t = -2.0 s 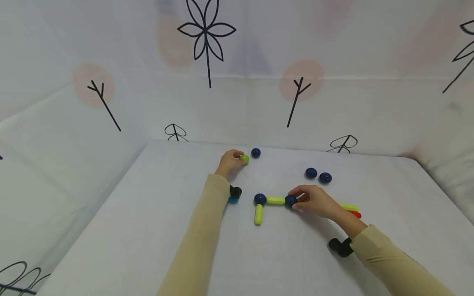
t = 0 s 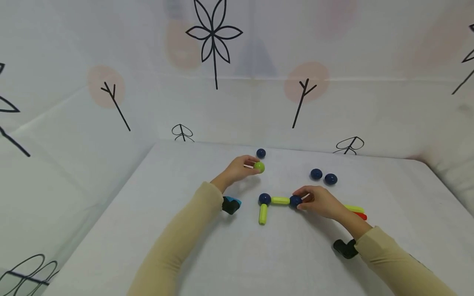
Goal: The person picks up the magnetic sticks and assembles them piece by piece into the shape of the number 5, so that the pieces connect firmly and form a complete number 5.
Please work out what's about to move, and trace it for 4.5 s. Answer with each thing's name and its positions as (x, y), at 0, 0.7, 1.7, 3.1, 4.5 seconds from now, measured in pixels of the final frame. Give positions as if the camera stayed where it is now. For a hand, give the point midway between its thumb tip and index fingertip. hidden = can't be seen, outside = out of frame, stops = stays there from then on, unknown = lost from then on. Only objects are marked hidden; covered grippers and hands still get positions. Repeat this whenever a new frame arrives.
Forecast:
green magnetic ball: (259, 167) (260, 181) (261, 217) (259, 224) (265, 224)
left hand: (267, 167) (267, 180) (269, 218) (269, 228) (274, 227)

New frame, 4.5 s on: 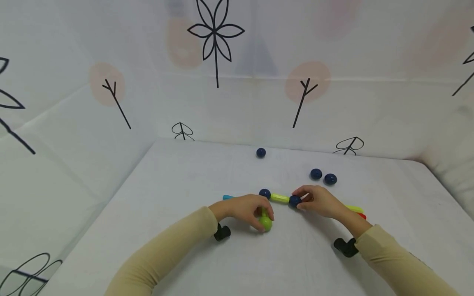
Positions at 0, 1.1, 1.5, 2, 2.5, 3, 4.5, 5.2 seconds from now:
red magnetic stick: (363, 216) (363, 216) (363, 216) (363, 216) (363, 216) (363, 216) (348, 216) (338, 216)
left hand: (274, 227) (275, 225) (272, 220) (270, 213) stops
right hand: (303, 203) (303, 201) (311, 199) (324, 199) (337, 202) (347, 206) (357, 219) (347, 218)

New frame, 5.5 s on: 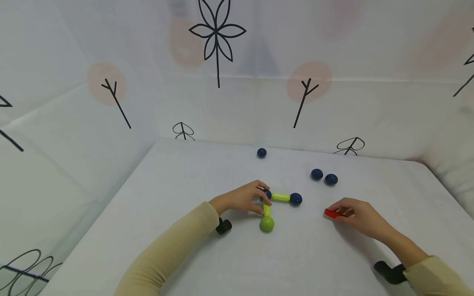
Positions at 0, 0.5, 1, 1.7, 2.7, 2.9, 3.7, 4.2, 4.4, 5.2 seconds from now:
red magnetic stick: (333, 214) (320, 212) (309, 214) (292, 220) (284, 226) stops
right hand: (340, 216) (327, 215) (316, 216) (298, 222) (290, 226) (293, 224) (309, 211) (318, 206) (321, 203) (330, 192)

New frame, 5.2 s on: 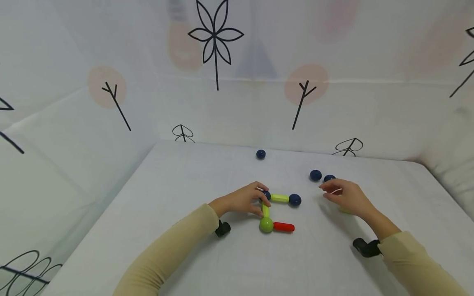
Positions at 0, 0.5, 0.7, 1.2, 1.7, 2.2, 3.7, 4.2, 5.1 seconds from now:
dark blue magnetic ball: (330, 178) (330, 178) (330, 178) (330, 180) (332, 178) (330, 184) (307, 205) (303, 218) (300, 229)
right hand: (329, 193) (333, 186) (335, 185) (336, 180) (339, 180) (337, 185) (313, 208) (309, 222) (306, 231)

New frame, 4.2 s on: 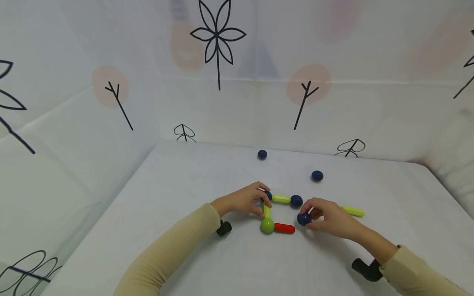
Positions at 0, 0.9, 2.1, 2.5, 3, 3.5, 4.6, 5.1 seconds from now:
red magnetic stick: (284, 229) (284, 229) (284, 229) (284, 229) (284, 226) (283, 225) (284, 219) (284, 219)
dark blue magnetic ball: (304, 219) (301, 229) (301, 226) (301, 226) (300, 227) (300, 226) (300, 220) (300, 220)
yellow-green magnetic stick: (353, 211) (353, 211) (353, 211) (353, 211) (353, 211) (353, 211) (350, 212) (344, 217)
yellow-green magnetic stick: (267, 211) (267, 211) (267, 211) (267, 211) (266, 209) (267, 206) (267, 201) (267, 201)
left hand: (274, 213) (273, 213) (273, 214) (273, 213) (275, 225) (276, 225) (277, 219) (277, 218)
right hand: (310, 222) (307, 231) (296, 231) (299, 230) (314, 221) (334, 214) (355, 213) (349, 214)

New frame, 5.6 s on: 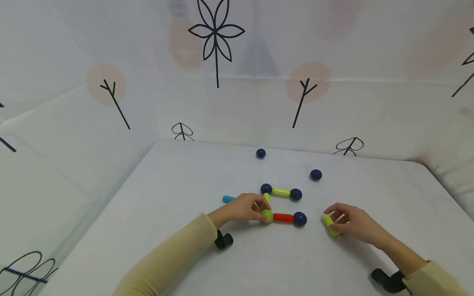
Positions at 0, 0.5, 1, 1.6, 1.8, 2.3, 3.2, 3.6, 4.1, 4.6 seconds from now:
yellow-green magnetic stick: (331, 225) (318, 234) (307, 238) (302, 237) stops
left hand: (277, 217) (276, 217) (277, 217) (276, 217) (276, 217) (274, 213) (265, 186) (264, 175) (262, 161) (267, 155)
right hand: (335, 222) (322, 231) (312, 226) (307, 224) stops

